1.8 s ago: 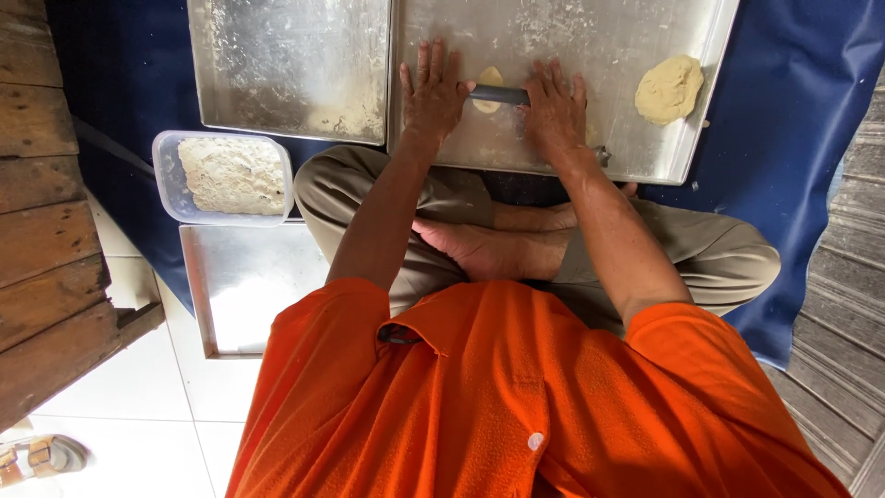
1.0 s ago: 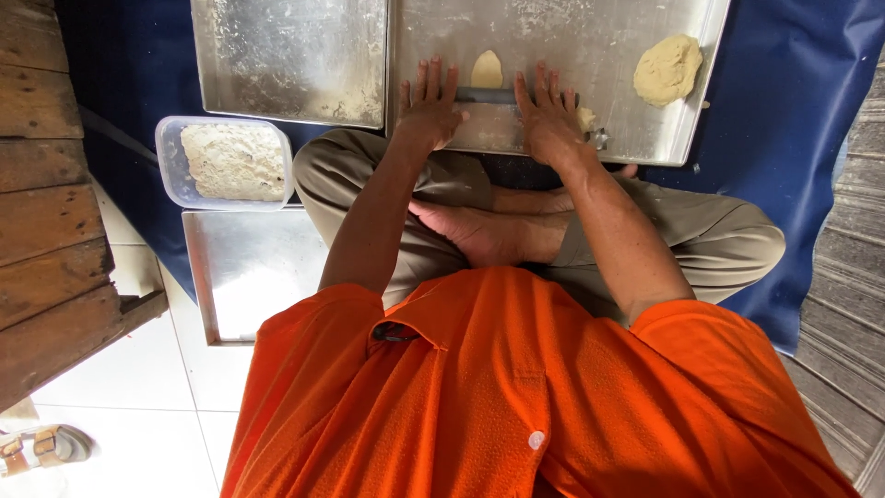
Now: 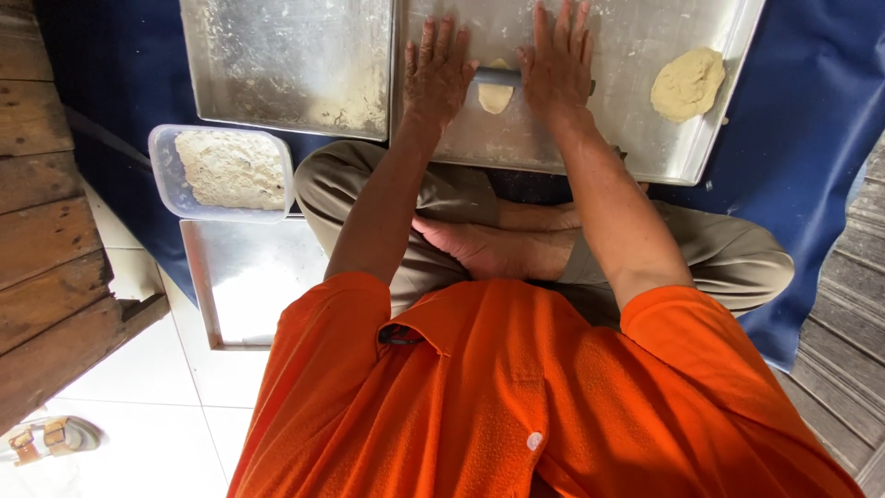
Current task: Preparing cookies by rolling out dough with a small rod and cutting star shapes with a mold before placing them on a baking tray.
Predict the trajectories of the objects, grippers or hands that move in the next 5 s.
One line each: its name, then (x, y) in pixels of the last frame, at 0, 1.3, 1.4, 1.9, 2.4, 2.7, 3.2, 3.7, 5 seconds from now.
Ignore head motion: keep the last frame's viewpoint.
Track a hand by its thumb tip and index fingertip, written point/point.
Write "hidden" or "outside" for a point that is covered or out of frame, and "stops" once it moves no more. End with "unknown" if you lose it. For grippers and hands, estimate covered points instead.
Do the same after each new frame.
gray rolling rod: (509, 79) (513, 139) (524, 133) (620, 43) (630, 51) (623, 50) (538, 111) (511, 97) (512, 68)
small piece of dough: (495, 87) (495, 87) (495, 87) (494, 86) (493, 86) (512, 52) (499, 83) stops
left hand: (474, 64)/(463, 29) (463, 126)/(460, 107) (450, 87)/(455, 68) (491, 66)/(492, 63) (491, 69)/(497, 68) (511, 56)/(514, 60) (471, 104)/(468, 68) (475, 90)/(463, 55) (475, 34)/outside
right hand: (528, 49)/(545, 6) (545, 146)/(535, 131) (560, 145)/(546, 127) (623, 96)/(630, 72) (629, 101)/(634, 80) (623, 102)/(631, 80) (567, 127)/(561, 107) (541, 99)/(544, 62) (548, 42)/(564, 2)

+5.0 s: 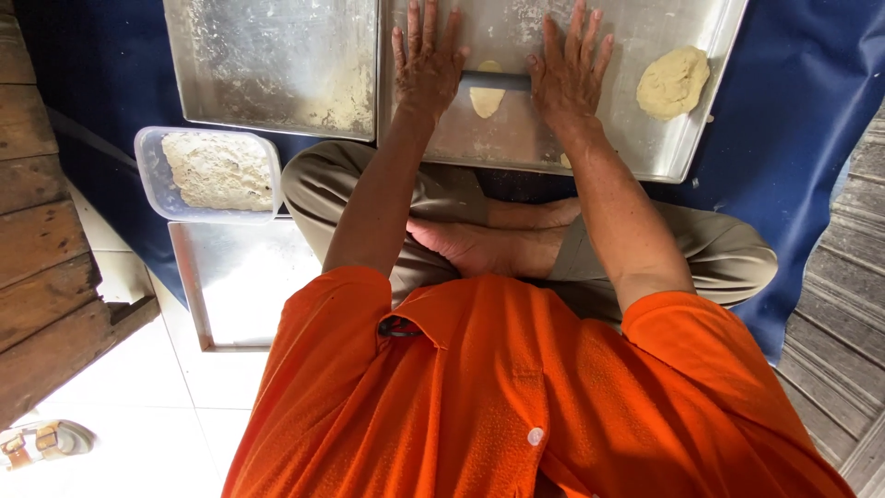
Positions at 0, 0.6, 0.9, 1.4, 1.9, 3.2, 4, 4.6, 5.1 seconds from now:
gray rolling rod: (501, 82) (502, 120) (502, 142) (512, 144) (510, 142) stops
small piece of dough: (487, 90) (487, 90) (487, 90) (487, 90) (487, 90) (483, 97) (490, 108) (489, 92) (460, 4)
left hand: (463, 48)/(454, 9) (463, 131)/(447, 85) (467, 153)/(444, 125) (253, 158)/(257, 155) (270, 162)/(269, 156) (464, 105)/(467, 76) (488, 84)/(485, 91) (476, 98)/(479, 103) (441, 86)/(442, 72)
right hand: (535, 57)/(551, 17) (526, 140)/(545, 100) (523, 153)/(534, 122) (540, 130)/(536, 120) (547, 126)/(543, 119) (494, 87)/(489, 73) (502, 97)/(495, 91) (502, 86)/(496, 80) (469, 10)/outside

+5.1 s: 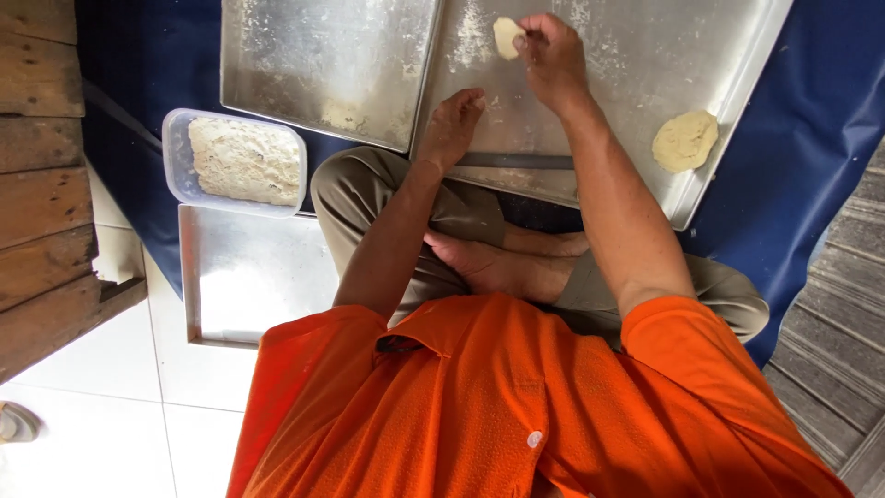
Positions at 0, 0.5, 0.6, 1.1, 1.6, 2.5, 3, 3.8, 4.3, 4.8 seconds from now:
small piece of dough: (507, 37) (470, 29) (483, 29) (484, 64) stops
metal star cookie cutter: (619, 198) (619, 198) (619, 198) (619, 198) (619, 210) (528, 116) (485, 75) (481, 77) stops
left hand: (480, 107)/(481, 95) (474, 94)/(480, 62) (494, 75)/(486, 27) (482, 101)/(479, 66) (486, 137)/(481, 89) (505, 124)/(505, 105) (477, 92)/(476, 76) (466, 93)/(469, 80) (462, 85)/(460, 87) (466, 80)/(463, 90)
right hand: (520, 44)/(516, 34) (518, 86)/(510, 72) (518, 112)/(514, 104) (542, 177)/(534, 155) (608, 221)/(626, 202) (525, 129)/(542, 88) (499, 92)/(501, 62) (495, 88)/(492, 67) (502, 73)/(505, 67) (491, 69)/(500, 78)

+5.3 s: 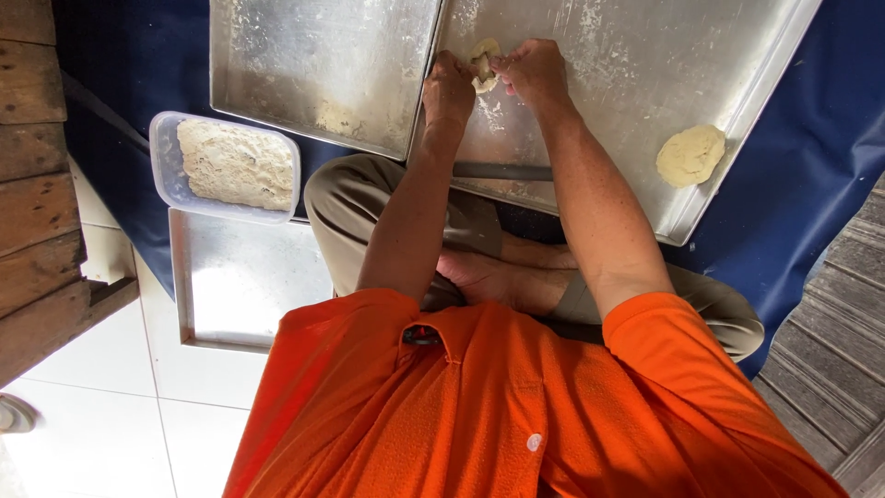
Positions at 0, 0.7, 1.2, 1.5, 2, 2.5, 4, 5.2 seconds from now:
small piece of dough: (484, 65) (482, 67) (479, 68) (482, 69) (475, 93) (479, 103) (498, 154) (498, 154)
metal star cookie cutter: (483, 66) (481, 68) (479, 68) (482, 69) (477, 84) (474, 79) (521, 131) (486, 92)
left hand: (465, 72)/(459, 74) (466, 67)/(456, 67) (476, 85)/(467, 61) (477, 85)/(469, 64) (466, 86)/(472, 66) (476, 117)/(488, 110) (501, 145)/(511, 116) (486, 105)/(481, 90)
right hand: (494, 65)/(506, 71) (493, 62)/(505, 69) (495, 53)/(494, 37) (493, 47)/(493, 52) (502, 109)/(490, 104) (492, 93)/(468, 70) (520, 136)/(525, 114) (526, 148)/(531, 113)

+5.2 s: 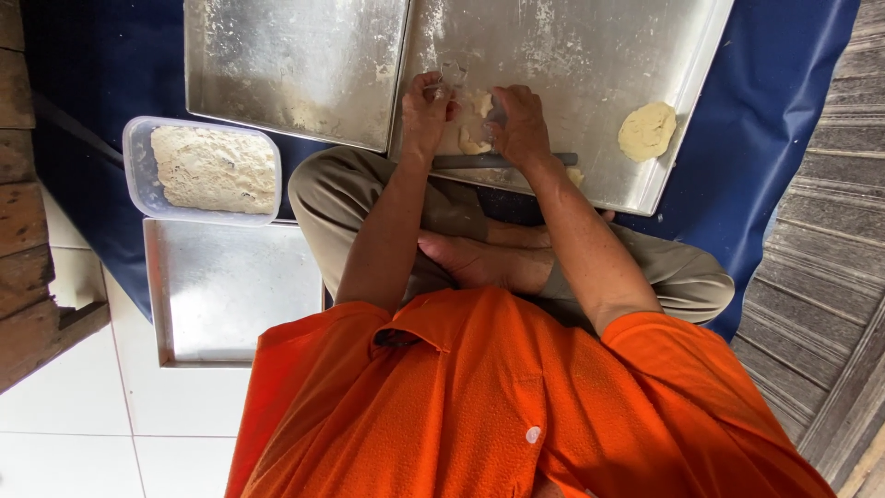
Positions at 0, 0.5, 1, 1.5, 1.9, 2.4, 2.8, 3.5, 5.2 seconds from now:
gray rolling rod: (501, 160) (501, 160) (501, 160) (501, 160) (501, 160) (501, 160) (492, 148) (552, 99) (602, 146)
small piece of dough: (472, 141) (472, 141) (472, 141) (472, 141) (472, 141) (472, 141) (472, 141) (472, 141) (532, 176)
metal star cookie cutter: (449, 79) (463, 61) (499, 6) (505, 5) (508, 12) (511, 36) (519, 68) hidden (493, 220)
star-shaped dough cookie: (483, 104) (503, 83) outside outside outside stops
left hand: (450, 90)/(444, 78) (446, 90)/(442, 79) (454, 77)/(449, 63) (455, 77)/(449, 67) (454, 82)/(448, 72) (454, 88)/(447, 77) (462, 92)/(462, 74) (425, 157)/(416, 148) (514, 174)/(527, 164)
right hand: (492, 127)/(492, 92) (500, 96)/(507, 73) outside outside outside outside (522, 140)/(519, 122) (563, 126)/(573, 110) (578, 195)/(579, 186)

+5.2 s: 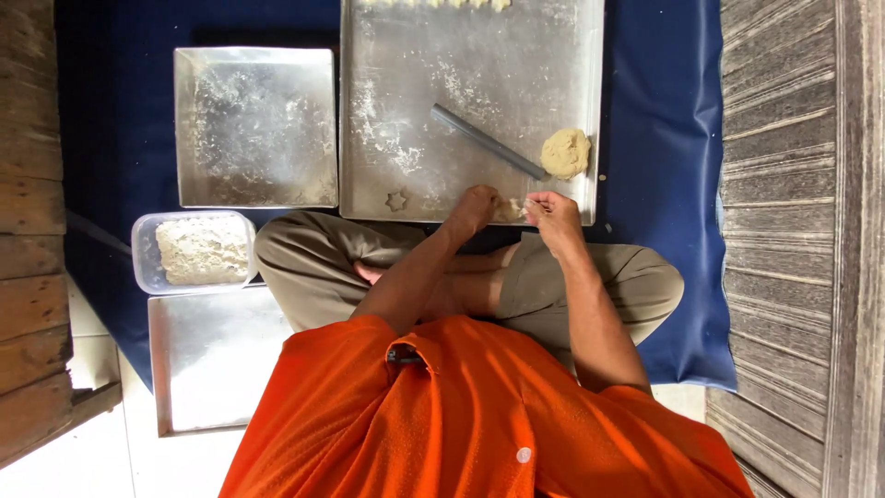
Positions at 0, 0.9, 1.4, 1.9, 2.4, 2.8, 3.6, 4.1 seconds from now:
small piece of dough: (503, 209) (478, 183) (475, 176) (479, 182) (456, 196) (460, 184) (468, 172) (449, 147)
left hand: (485, 208)/(496, 199) (468, 176)/(471, 171) (475, 181)/(474, 175) (475, 179)/(475, 174) (448, 191)/(440, 179) (449, 181)/(455, 184) (458, 171)/(457, 159) (449, 154)/(449, 145)
right hand: (528, 202)/(530, 196) (473, 191)/(478, 167) (488, 173)/(482, 168) (492, 172)/(488, 171) (463, 194)/(462, 181) (462, 191)/(460, 172) (474, 177)/(472, 154) (457, 162)/(457, 142)

